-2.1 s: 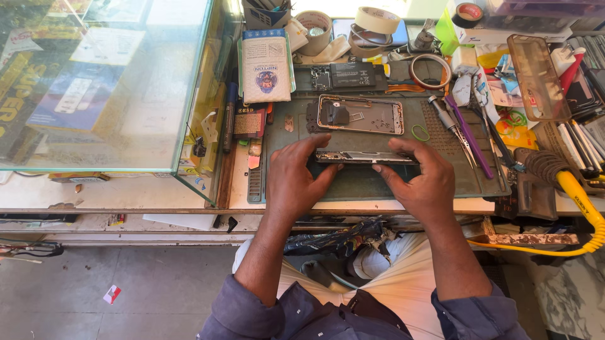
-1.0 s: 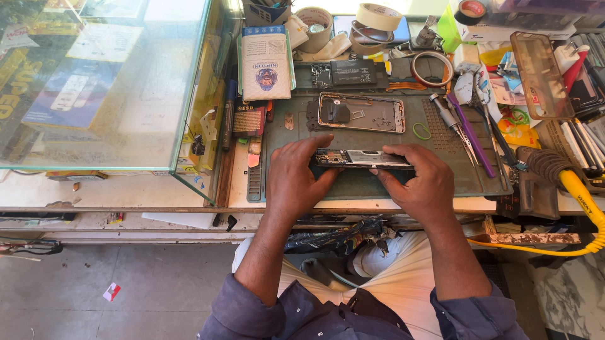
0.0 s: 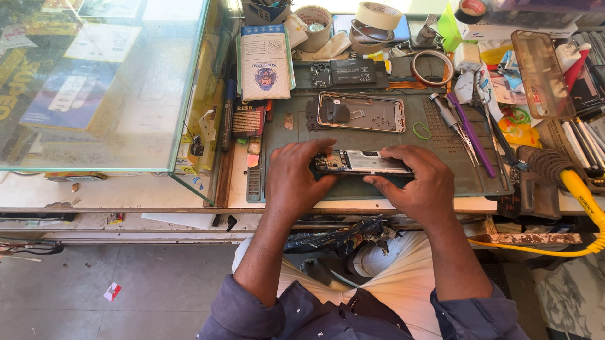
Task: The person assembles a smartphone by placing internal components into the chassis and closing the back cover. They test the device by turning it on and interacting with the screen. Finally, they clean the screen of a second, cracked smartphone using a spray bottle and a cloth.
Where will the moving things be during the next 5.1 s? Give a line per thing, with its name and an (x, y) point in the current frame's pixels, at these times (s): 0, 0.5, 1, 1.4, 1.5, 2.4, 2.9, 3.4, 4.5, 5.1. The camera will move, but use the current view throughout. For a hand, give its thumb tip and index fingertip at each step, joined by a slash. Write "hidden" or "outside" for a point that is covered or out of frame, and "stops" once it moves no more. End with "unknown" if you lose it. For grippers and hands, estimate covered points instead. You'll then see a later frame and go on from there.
left hand: (331, 176)/(332, 141) (348, 182)/(334, 142) (346, 181)/(334, 141) (345, 172)/(333, 139) (337, 160)/(331, 135) (331, 152)/(323, 134) (331, 153)/(321, 133) (333, 157)/(319, 131) stops
right hand: (366, 181)/(385, 154) (364, 184)/(383, 155) (364, 183)/(382, 154) (381, 169)/(391, 143) (386, 161)/(399, 133) (382, 164)/(394, 139) stops

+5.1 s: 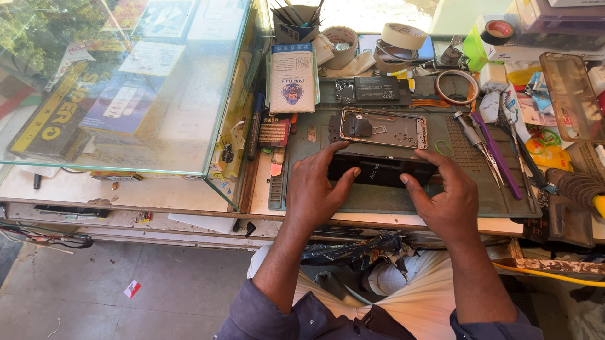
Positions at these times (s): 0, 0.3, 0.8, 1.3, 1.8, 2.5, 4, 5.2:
left hand: (358, 171)/(344, 145) (358, 171)/(344, 144) (357, 172)/(344, 144) (355, 171)/(345, 144) (342, 172)/(344, 143) (336, 175)/(343, 143) stops

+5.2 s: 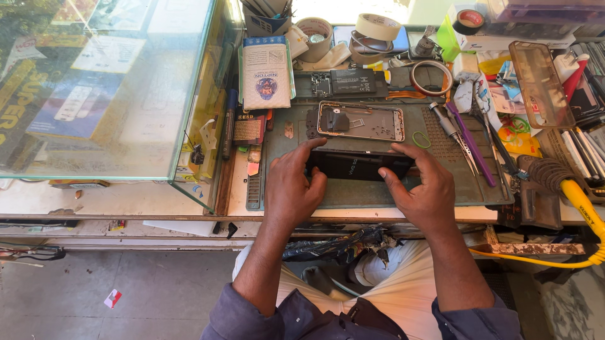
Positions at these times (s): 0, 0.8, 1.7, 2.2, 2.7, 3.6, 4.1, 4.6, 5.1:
left hand: (315, 171)/(321, 140) (326, 155)/(323, 145) (331, 159)/(326, 150) (333, 160)/(321, 144) (331, 165)/(320, 140) (331, 164)/(319, 136) (321, 167)/(318, 132) (317, 169)/(317, 132) (315, 170)/(317, 131)
right hand: (382, 172)/(395, 147) (384, 174)/(394, 159) (380, 178)/(389, 163) (383, 171)/(396, 144) (383, 170)/(397, 145) (385, 168)/(401, 143) (387, 164)/(403, 138) stops

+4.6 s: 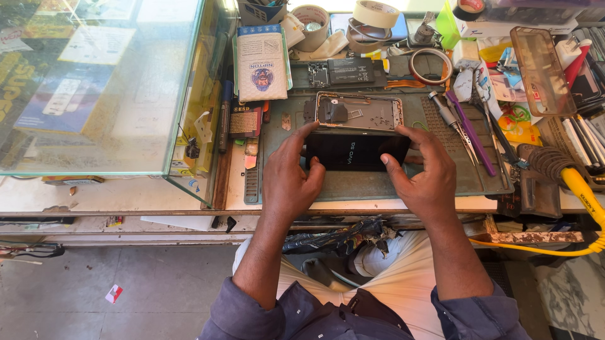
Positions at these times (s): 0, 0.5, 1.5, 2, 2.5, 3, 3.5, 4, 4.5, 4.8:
smartphone with open back: (357, 151) (356, 151) (356, 156) (356, 159) (366, 157) stops
left hand: (314, 162)/(313, 124) (312, 163)/(313, 123) (328, 153)/(318, 136) (328, 153)/(320, 143) (332, 160)/(325, 148) (339, 172)/(329, 151) (342, 171)/(330, 151) (329, 159)/(327, 144) (329, 160)/(319, 148) (328, 161)/(318, 150)
right hand: (383, 157)/(398, 128) (383, 157)/(398, 129) (381, 163)/(393, 133) (381, 163)/(392, 141) (392, 163)/(400, 153) (390, 172)/(399, 162) (384, 171)/(393, 159) (389, 162)/(397, 153) (387, 162)/(398, 145) (387, 162)/(397, 142)

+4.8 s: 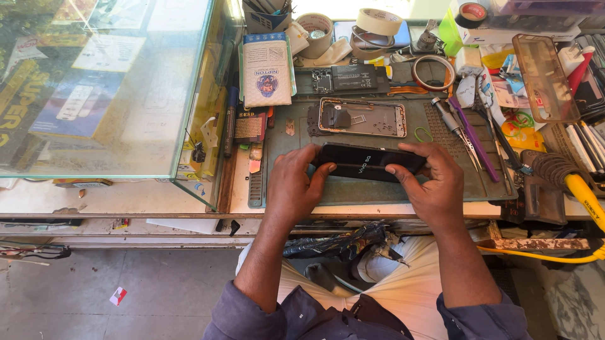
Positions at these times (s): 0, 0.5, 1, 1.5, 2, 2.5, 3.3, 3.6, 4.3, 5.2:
smartphone with open back: (371, 162) (368, 166) (367, 167) (365, 166) (366, 164) (365, 164) (364, 164) (364, 164) (366, 165) (356, 152)
left hand: (332, 166)/(322, 155) (339, 173)/(322, 161) (337, 172)/(321, 161) (338, 170)/(324, 150) (339, 169)/(325, 137) (339, 170)/(326, 138) (338, 170)/(327, 138) (338, 169)/(327, 138) (336, 169)/(327, 138) (335, 140)/(324, 116)
right hand: (390, 167)/(401, 148) (389, 170)/(401, 154) (386, 170)/(397, 151) (383, 168)/(394, 146) (383, 167)/(396, 143) (382, 167)/(394, 144) (382, 167)/(394, 145) (383, 167)/(394, 144) (382, 167)/(395, 143) (378, 168)/(388, 151)

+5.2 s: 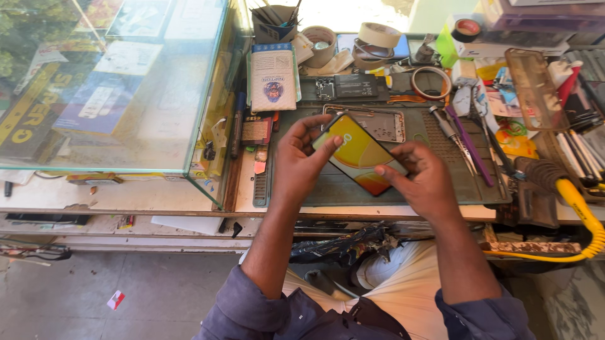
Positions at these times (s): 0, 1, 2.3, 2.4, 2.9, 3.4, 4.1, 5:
smartphone with open back: (359, 153) (372, 151) (367, 152) stops
left hand: (339, 140)/(329, 118) (355, 145)/(354, 118) (336, 134)/(352, 126) (336, 138)/(356, 130) (337, 137)/(356, 130) (337, 141)/(354, 132) (341, 142)/(347, 133) (347, 146)/(356, 133)
right hand: (379, 169)/(389, 153) (374, 179)/(378, 164) (391, 159)/(397, 156) (391, 160)/(397, 154) (398, 160)/(401, 150) (411, 157)/(407, 151) (411, 162)/(405, 161) (407, 165)/(402, 163)

